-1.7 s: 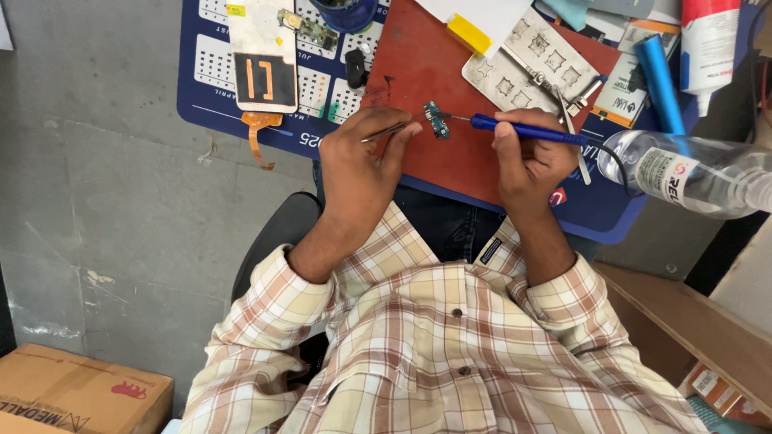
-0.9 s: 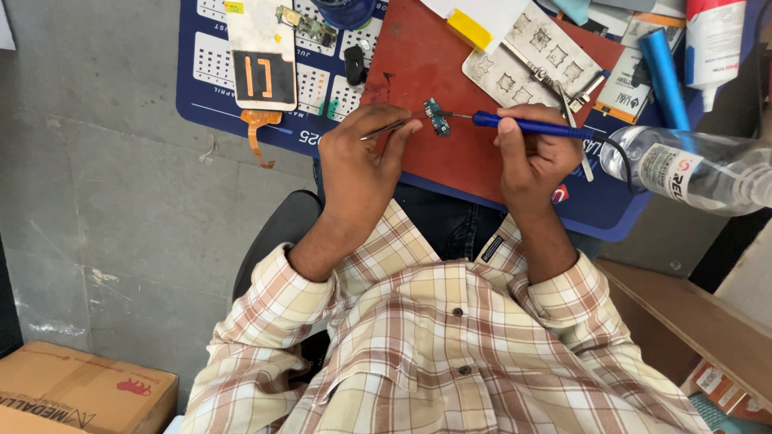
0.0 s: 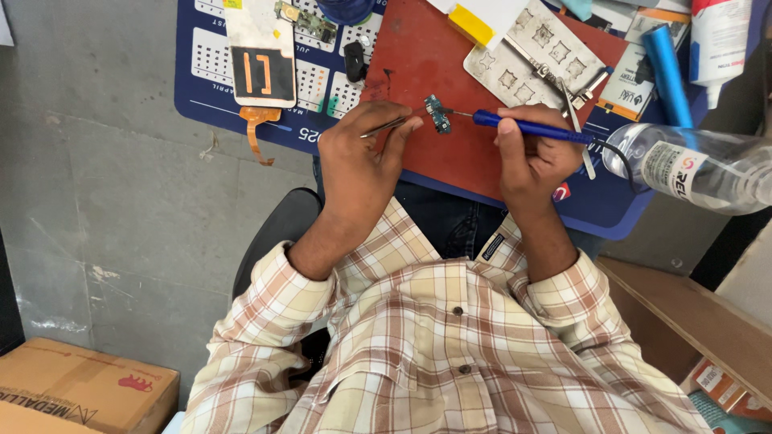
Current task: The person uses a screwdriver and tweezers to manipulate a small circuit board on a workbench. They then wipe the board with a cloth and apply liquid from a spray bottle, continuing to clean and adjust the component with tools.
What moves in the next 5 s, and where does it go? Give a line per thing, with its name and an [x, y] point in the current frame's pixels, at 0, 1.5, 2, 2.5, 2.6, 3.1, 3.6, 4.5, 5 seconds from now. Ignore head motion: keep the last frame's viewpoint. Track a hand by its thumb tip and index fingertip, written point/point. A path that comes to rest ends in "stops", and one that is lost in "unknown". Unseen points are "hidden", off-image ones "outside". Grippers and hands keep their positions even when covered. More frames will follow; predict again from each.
blue-handled screwdriver: [514, 123] [517, 123] [515, 120] [502, 144] [505, 143] [510, 152] [509, 165] [497, 158] [501, 159]
right hand: [506, 118]/[507, 114] [509, 115]/[509, 113] [509, 115]/[509, 113] [497, 141]/[508, 142] [503, 139]/[512, 141] [509, 161]/[514, 152] [503, 162]/[506, 163] [494, 157]/[497, 158] [500, 155]/[504, 157]

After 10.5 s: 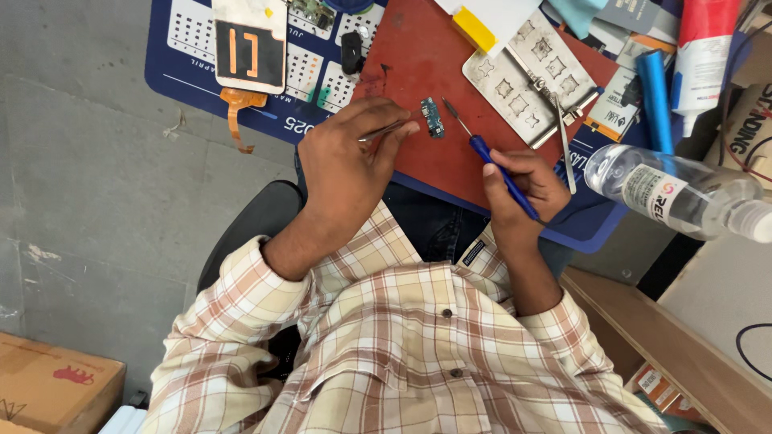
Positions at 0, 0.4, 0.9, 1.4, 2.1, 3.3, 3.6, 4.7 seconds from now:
blue-handled screwdriver: [491, 160] [496, 159] [497, 159] [501, 158] [505, 158] [499, 165] [498, 166] [506, 157]
right hand: [490, 165]/[497, 158] [493, 163]/[500, 154] [494, 161]/[501, 150] [501, 162]/[508, 152] [507, 159]/[512, 153] [496, 163]/[499, 154] [498, 164]/[499, 156] [512, 163]/[516, 156]

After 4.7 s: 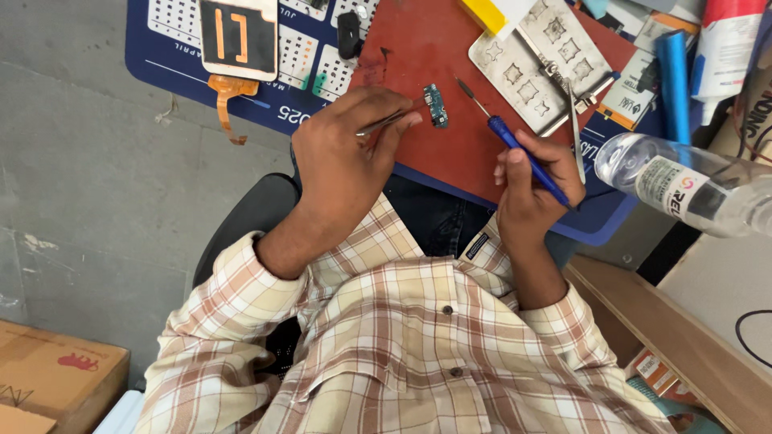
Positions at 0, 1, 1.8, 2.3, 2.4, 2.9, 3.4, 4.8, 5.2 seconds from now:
blue-handled screwdriver: [511, 142] [531, 137] [518, 141] [506, 163] [507, 167] [509, 168] [506, 168] [495, 166] [496, 165]
metal tweezers: [388, 119] [389, 121] [386, 121] [382, 135] [384, 134] [384, 133] [384, 133] [403, 132] [405, 130]
left hand: [418, 113]/[406, 101] [417, 116]/[406, 104] [407, 113]/[405, 100] [404, 131]/[398, 109] [405, 131]/[400, 107] [406, 133]/[400, 107] [406, 133]/[400, 108] [432, 127]/[419, 101] [433, 119]/[424, 99]
right hand: [517, 148]/[521, 141] [554, 141]/[540, 153] [536, 153]/[531, 143] [521, 172]/[524, 164] [521, 175]/[525, 167] [524, 179]/[526, 172] [518, 180]/[522, 171] [498, 175]/[508, 173] [502, 174]/[511, 169]

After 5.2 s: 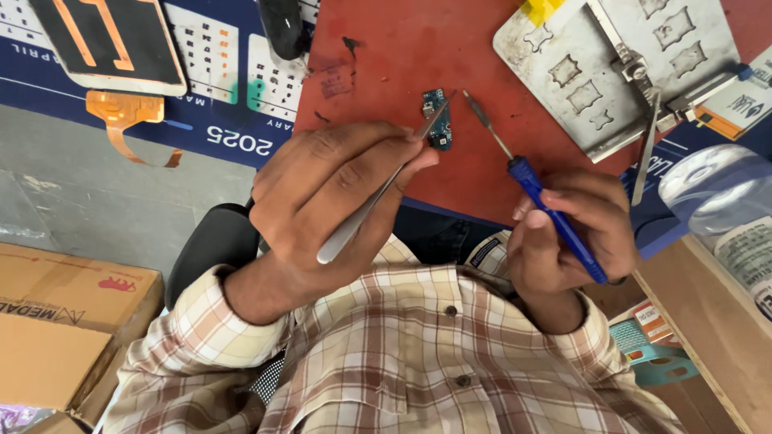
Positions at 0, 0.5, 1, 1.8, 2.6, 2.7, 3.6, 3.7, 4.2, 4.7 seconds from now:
blue-handled screwdriver: [533, 187] [611, 179] outside hidden hidden hidden hidden hidden hidden hidden
metal tweezers: [384, 186] [344, 145] [349, 106] [354, 87] [369, 94] [357, 92] [447, 96] [473, 86] outside [705, 235]
left hand: [433, 155]/[413, 138] [373, 144]/[368, 129] [372, 111]/[374, 97] [395, 88]/[393, 70] [406, 95]/[404, 78] [403, 95]/[397, 74] [502, 136]/[491, 126] [520, 132]/[503, 116] [507, 136]/[512, 117] [403, 89]/[438, 93]
right hand: [539, 206]/[555, 196] [635, 232]/[639, 198] outside unknown

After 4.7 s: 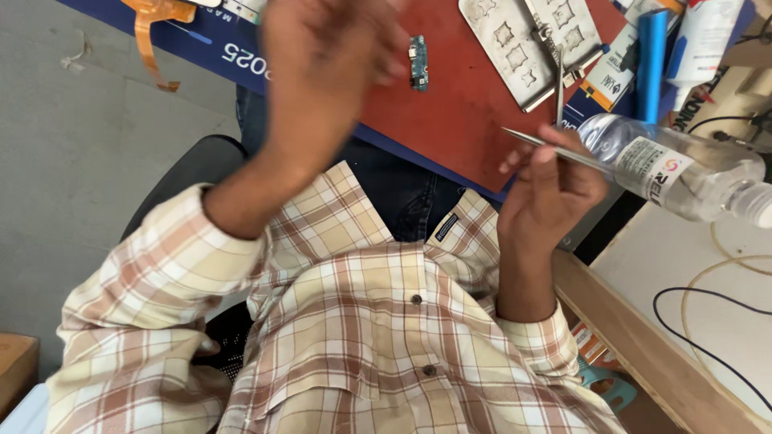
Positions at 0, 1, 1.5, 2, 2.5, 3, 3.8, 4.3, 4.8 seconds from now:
metal tweezers: [572, 156] [525, 277] [488, 265] [507, 255] [474, 227] [462, 191] [478, 144] [493, 138] [479, 130]
small blue-green circuit board: [419, 63] [419, 63] [419, 63] [419, 63] [419, 63] [419, 63] [419, 63] [423, 78] [431, 77]
left hand: [377, 8]/[399, 11] [434, 272]/[436, 258] [377, 221]/[385, 201] [351, 190]/[356, 188] [358, 182]/[357, 186] [356, 191]/[361, 173] [421, 133]/[403, 51] [409, 110]/[407, 58] [412, 108]/[399, 23]
right hand: [545, 147]/[547, 133] [465, 261]/[470, 249] [444, 251]/[451, 245] [470, 225]/[480, 220] [447, 203]/[460, 199] [441, 166]/[450, 161] [452, 126]/[464, 117] [484, 114]/[496, 105] unknown

